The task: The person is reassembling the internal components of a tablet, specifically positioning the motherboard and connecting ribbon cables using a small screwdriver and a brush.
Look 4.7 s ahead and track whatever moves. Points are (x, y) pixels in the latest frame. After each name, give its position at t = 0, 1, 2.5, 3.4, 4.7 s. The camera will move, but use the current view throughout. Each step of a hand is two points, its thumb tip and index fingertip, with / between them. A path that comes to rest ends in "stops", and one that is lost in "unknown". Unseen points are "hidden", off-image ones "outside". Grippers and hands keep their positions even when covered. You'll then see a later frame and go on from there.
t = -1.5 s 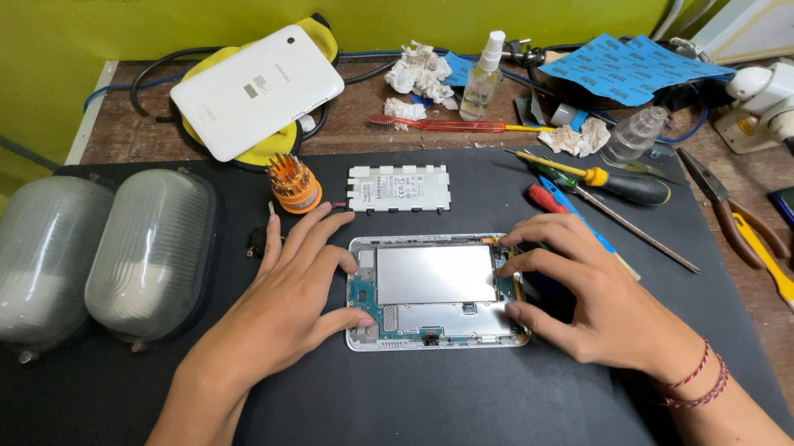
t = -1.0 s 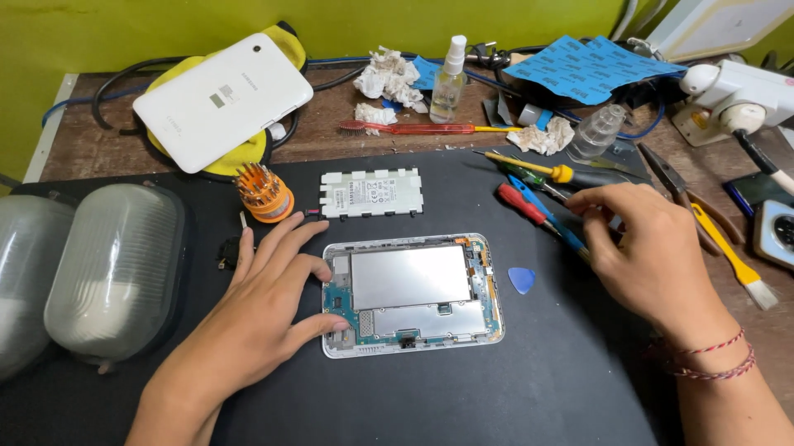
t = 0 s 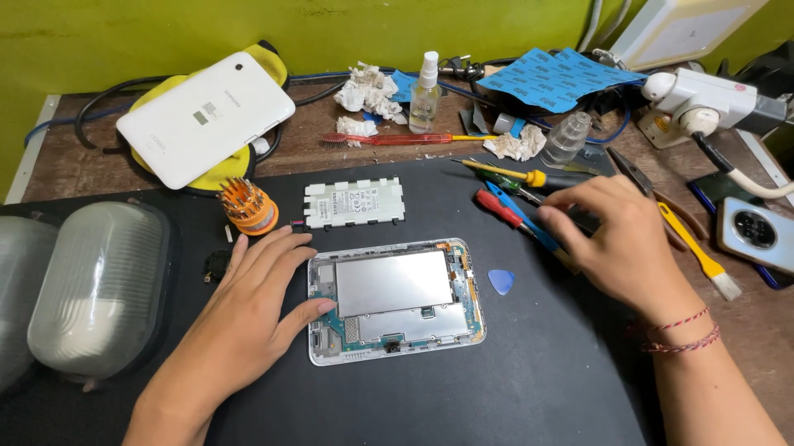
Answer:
small red screwdriver: (502, 211) (630, 153) (323, 241) (310, 239) (298, 243)
left hand: (326, 305)/(315, 257) (327, 398)/(320, 260) (322, 388)/(309, 249) (323, 389)/(288, 291) (315, 378)/(301, 296)
right hand: (543, 213)/(549, 211) (623, 174)/(630, 156) (324, 242)/(324, 217) (306, 236)/(305, 214) (298, 261)/(286, 230)

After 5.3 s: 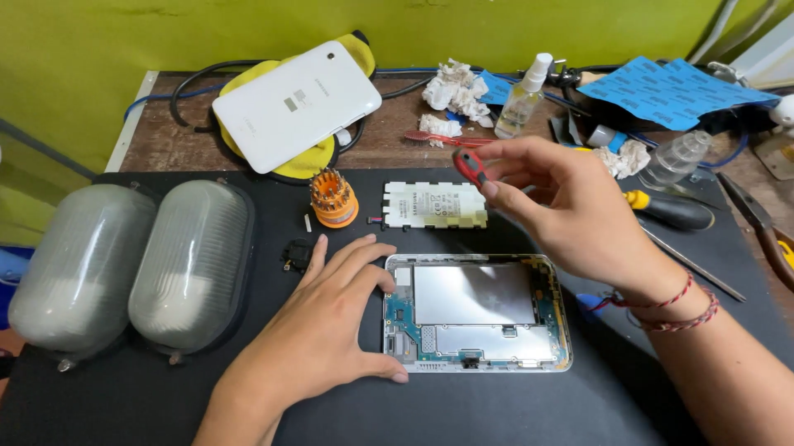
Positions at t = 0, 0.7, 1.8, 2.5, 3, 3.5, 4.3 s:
small red screwdriver: (474, 171) (547, 219) (546, 219) (541, 217) (549, 220) stops
left hand: (404, 382)/(389, 304) (409, 382)/(390, 301) (406, 384)/(390, 299) (398, 387)/(386, 301) (396, 387)/(385, 302) (400, 389)/(389, 302) (458, 369)/(450, 331)
right hand: (481, 188)/(470, 156) (554, 231)/(545, 210) (563, 242)/(556, 220) (571, 235)/(561, 220) (570, 240)/(572, 219) (531, 372)/(523, 325) (529, 366)/(535, 332)

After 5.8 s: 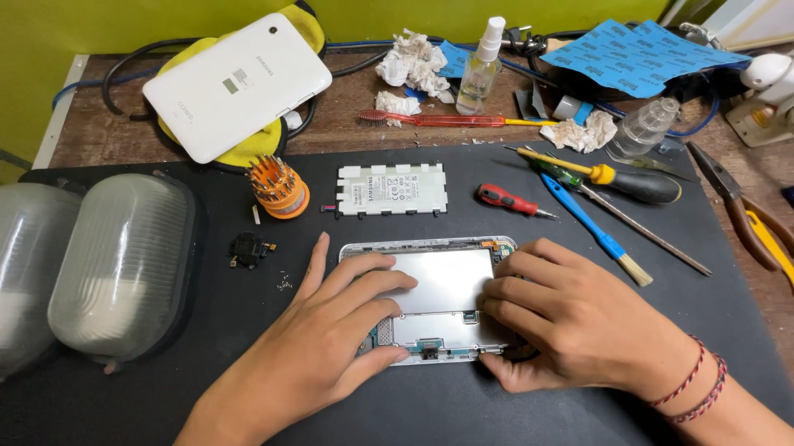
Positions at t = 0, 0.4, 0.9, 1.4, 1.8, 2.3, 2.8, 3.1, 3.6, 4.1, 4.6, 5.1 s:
left hand: (405, 358)/(391, 324) (412, 359)/(404, 322) (412, 353)/(405, 321) (414, 354)/(412, 318) (412, 353)/(413, 313) stops
right hand: (473, 353)/(489, 322) (473, 355)/(489, 316) (564, 278)/(544, 249) (522, 350)/(511, 244) (520, 357)/(505, 247) (523, 351)/(510, 246) (522, 350)/(514, 252) (517, 353)/(515, 255) (511, 360)/(515, 251) (524, 351)/(510, 244) (528, 350)/(511, 245) (470, 359)/(465, 310)

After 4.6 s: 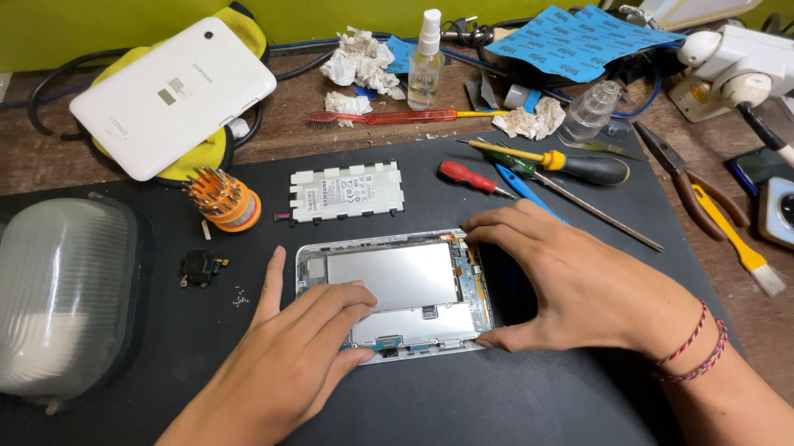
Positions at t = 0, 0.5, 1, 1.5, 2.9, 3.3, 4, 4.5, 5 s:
tablet motherboard with metal shield: (398, 325) (396, 326) (418, 323) (416, 323) (416, 323) (415, 322) (417, 326) (413, 316) (418, 297)
opened white tablet body: (393, 297) (392, 298) (407, 296) (407, 296) (407, 298) (409, 298) (411, 297) (409, 299) (416, 298)
left hand: (369, 356)/(372, 313) (373, 354)/(371, 316) (348, 368)/(333, 291) (333, 342)/(326, 313) (345, 359)/(333, 314) (354, 355)/(360, 312) (360, 358)/(358, 335) (355, 340)/(354, 329) (349, 322)/(355, 311)
right hand: (488, 343)/(464, 239) (429, 359)/(422, 309) (461, 342)/(438, 305) (458, 342)/(435, 304) (458, 336)/(431, 308) (458, 333)/(424, 299) (463, 341)/(439, 302) (488, 322)/(432, 291) (504, 274)/(490, 263)

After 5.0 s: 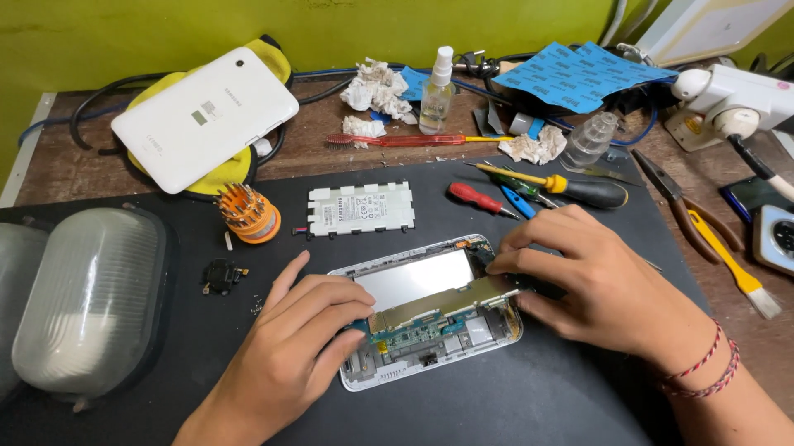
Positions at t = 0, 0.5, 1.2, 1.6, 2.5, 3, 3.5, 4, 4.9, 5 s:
tablet motherboard with metal shield: (428, 308) (421, 277) (419, 253) (421, 263) (425, 315) (430, 309) (430, 277) (426, 252) (419, 251) (419, 251)
left hand: (363, 330)/(370, 320) (350, 303)/(357, 293) (349, 289)/(351, 285) (349, 283)/(352, 281) (351, 317)/(364, 300) (355, 316)/(366, 309) (346, 301)/(353, 302) (350, 283)/(353, 282) stops
right hand: (510, 289)/(496, 278) (508, 254)/(493, 250) (489, 247)/(482, 240) (490, 249)/(480, 245) (498, 252)/(488, 241) (497, 250)/(481, 239) (500, 237)/(488, 235) (493, 241)/(487, 236) (495, 238)/(496, 237) (496, 239)/(494, 235)

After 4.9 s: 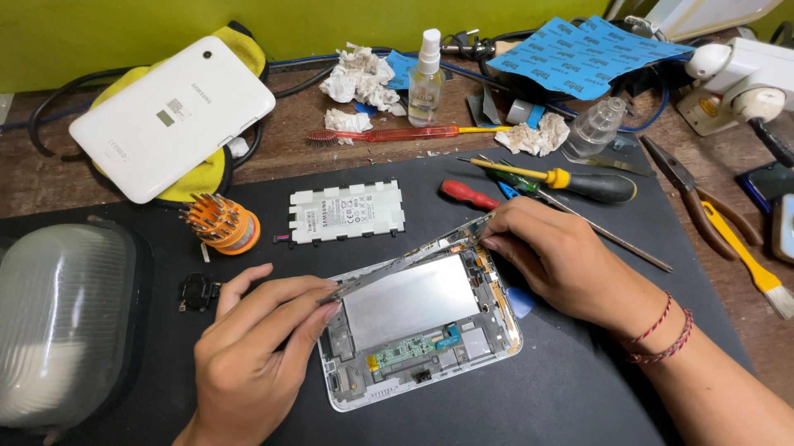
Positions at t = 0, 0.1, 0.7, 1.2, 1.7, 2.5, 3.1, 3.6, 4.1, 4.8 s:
tablet motherboard with metal shield: (404, 261) (405, 262) (396, 320) (389, 332) (389, 332) (398, 312) (438, 316) outside (218, 418) (222, 396)
left hand: (328, 302)/(329, 306) (328, 302)/(329, 306) (308, 300)/(318, 295) (298, 306)/(312, 292) (295, 306)/(309, 292) (297, 306)/(309, 302) (10, 329)/(37, 301) outside/(147, 420) outside (142, 440)/outside
right hand: (489, 244)/(490, 242) (489, 244)/(488, 239) (506, 238)/(498, 224) (519, 263)/(491, 233) (512, 264)/(488, 236) (499, 219)/(465, 203) (522, 291)/(519, 215) (326, 376)/(329, 323) (230, 320)/(233, 294) (241, 313)/(245, 296)

